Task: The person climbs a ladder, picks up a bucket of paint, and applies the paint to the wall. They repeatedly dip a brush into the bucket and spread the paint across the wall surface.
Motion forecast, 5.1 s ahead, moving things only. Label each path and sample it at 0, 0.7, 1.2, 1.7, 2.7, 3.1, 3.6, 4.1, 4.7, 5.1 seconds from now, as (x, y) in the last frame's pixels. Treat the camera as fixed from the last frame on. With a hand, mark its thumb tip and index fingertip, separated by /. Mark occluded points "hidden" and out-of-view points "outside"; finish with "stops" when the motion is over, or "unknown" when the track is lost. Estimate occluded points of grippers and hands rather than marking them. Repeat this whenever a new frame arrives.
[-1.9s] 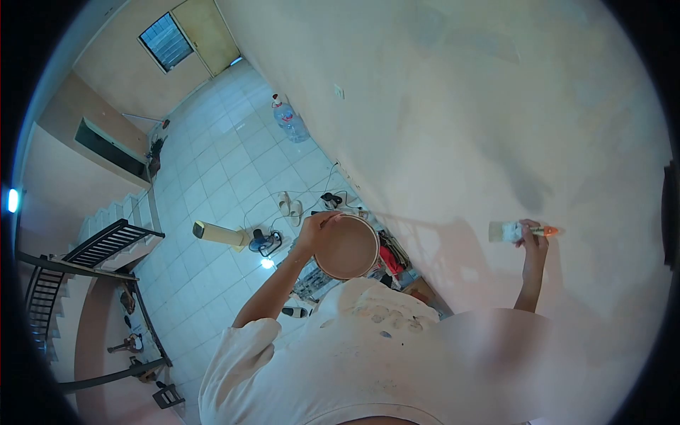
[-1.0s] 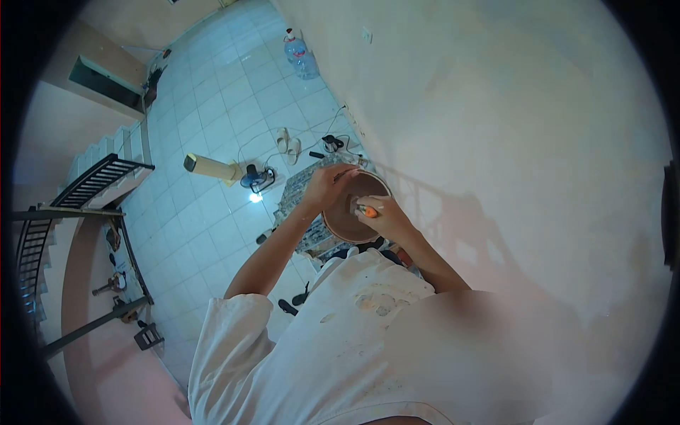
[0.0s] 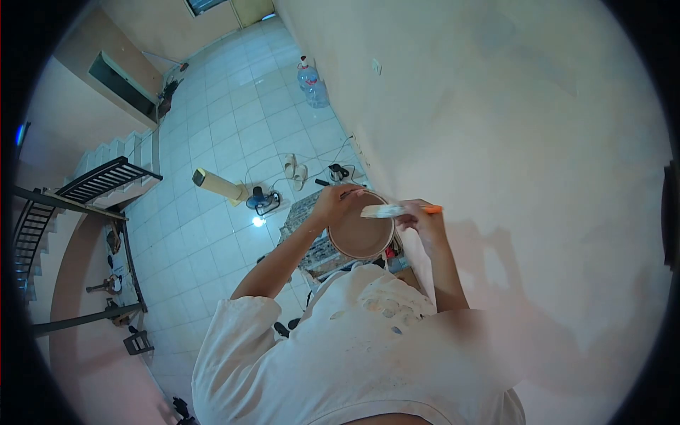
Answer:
paintbrush with orange-tipped handle: (399, 210) (416, 231) (452, 236) (435, 234) hidden (539, 85) hidden (607, 66) (540, 81) hidden
right hand: (409, 203)/(401, 207) (432, 225)/(422, 232) (474, 233)/(458, 231) (452, 226)/(437, 226) unknown

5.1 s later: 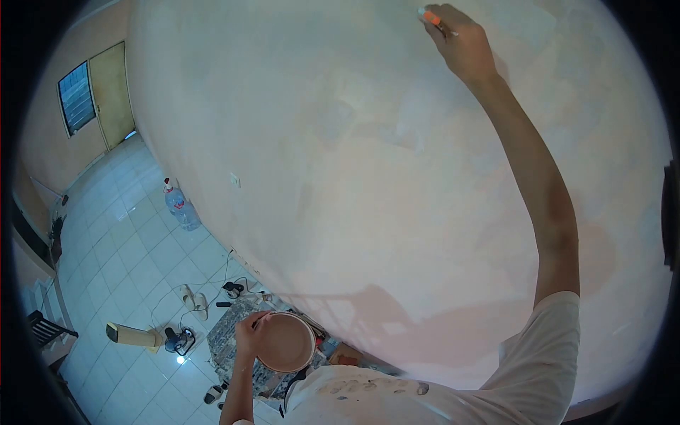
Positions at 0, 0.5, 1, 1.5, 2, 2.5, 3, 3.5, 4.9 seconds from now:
paintbrush with orange-tipped handle: (428, 16) (368, 77) (368, 96) outside (400, 221) (395, 295) (428, 294) stops
right hand: (425, 22)/(426, 11) (366, 82)/(372, 84) (373, 102)/(369, 99) (426, 4)/(432, 3) (396, 226)/(398, 221) (392, 291)/(395, 296) (424, 293)/(428, 295) (431, 297)/(429, 297) (431, 299)/(426, 296)

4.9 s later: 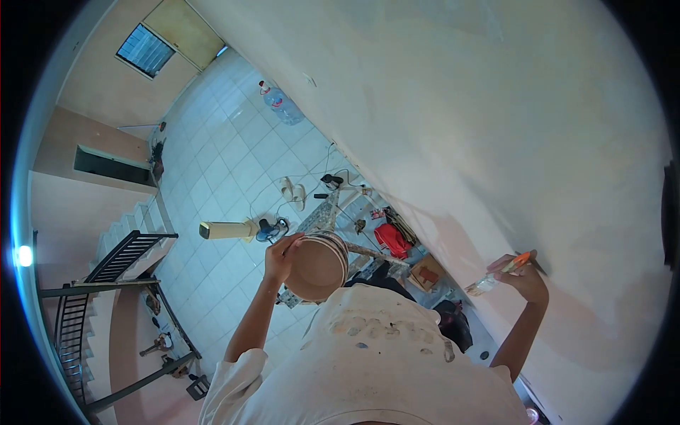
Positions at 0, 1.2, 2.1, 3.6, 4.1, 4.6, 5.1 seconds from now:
paintbrush with orange-tipped handle: (499, 274) (431, 332) (443, 286) (360, 264) (315, 264) (310, 262) (352, 252)
right hand: (495, 278)/(493, 271) (438, 329)/(436, 334) (447, 288)/(446, 283) (361, 261)/(360, 252) (312, 269)/(314, 261) (310, 265)/(315, 260) (367, 241)/(370, 249)

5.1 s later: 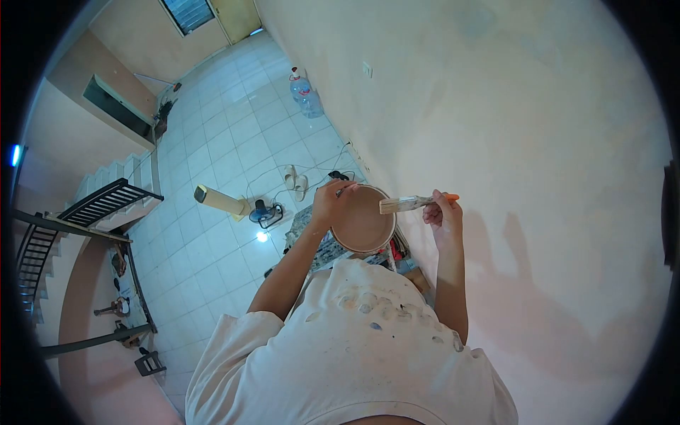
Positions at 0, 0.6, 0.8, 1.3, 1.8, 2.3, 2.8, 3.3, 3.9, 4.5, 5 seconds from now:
paintbrush with orange-tipped handle: (419, 202) (409, 216) (409, 216) (405, 217) (401, 214) (401, 214) (506, 194) (540, 179) (553, 201) hidden hidden
left hand: (357, 187)/(354, 183) (354, 186)/(353, 182) (352, 187)/(350, 183) (344, 188)/(329, 160) (343, 185)/(341, 184) (341, 185)/(339, 183) (342, 182)/(341, 177) (344, 181)/(342, 180) (344, 182)/(346, 175) (347, 183)/(349, 179) (349, 184)/(349, 181)
right hand: (437, 192)/(436, 202) (426, 210)/(423, 217) (426, 210)/(422, 218) (423, 214)/(417, 218) (417, 211)/(412, 216) (416, 208)/(410, 213) (534, 193)/(519, 193) (570, 172)/(555, 179) (566, 196)/(554, 196) unknown

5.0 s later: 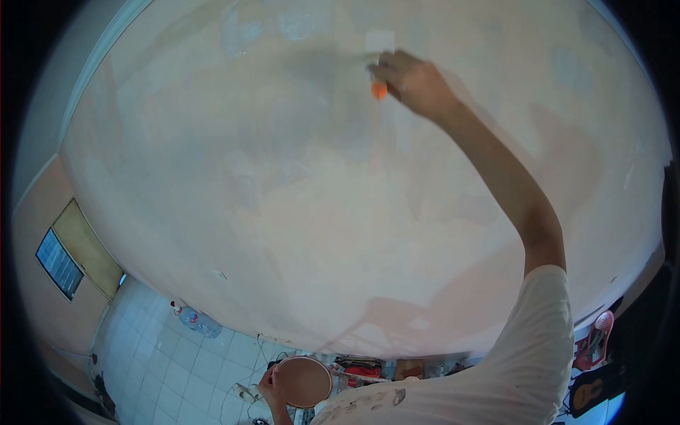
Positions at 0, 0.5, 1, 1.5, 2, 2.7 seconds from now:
paintbrush with orange-tipped handle: (379, 76) (361, 57) (372, 100) (376, 180) (379, 153) (378, 108)
right hand: (387, 82)/(373, 70) (371, 60)/(360, 51) (384, 102)/(368, 87) (383, 184)/(375, 179) (387, 158)/(376, 151) (385, 110)/(376, 98)

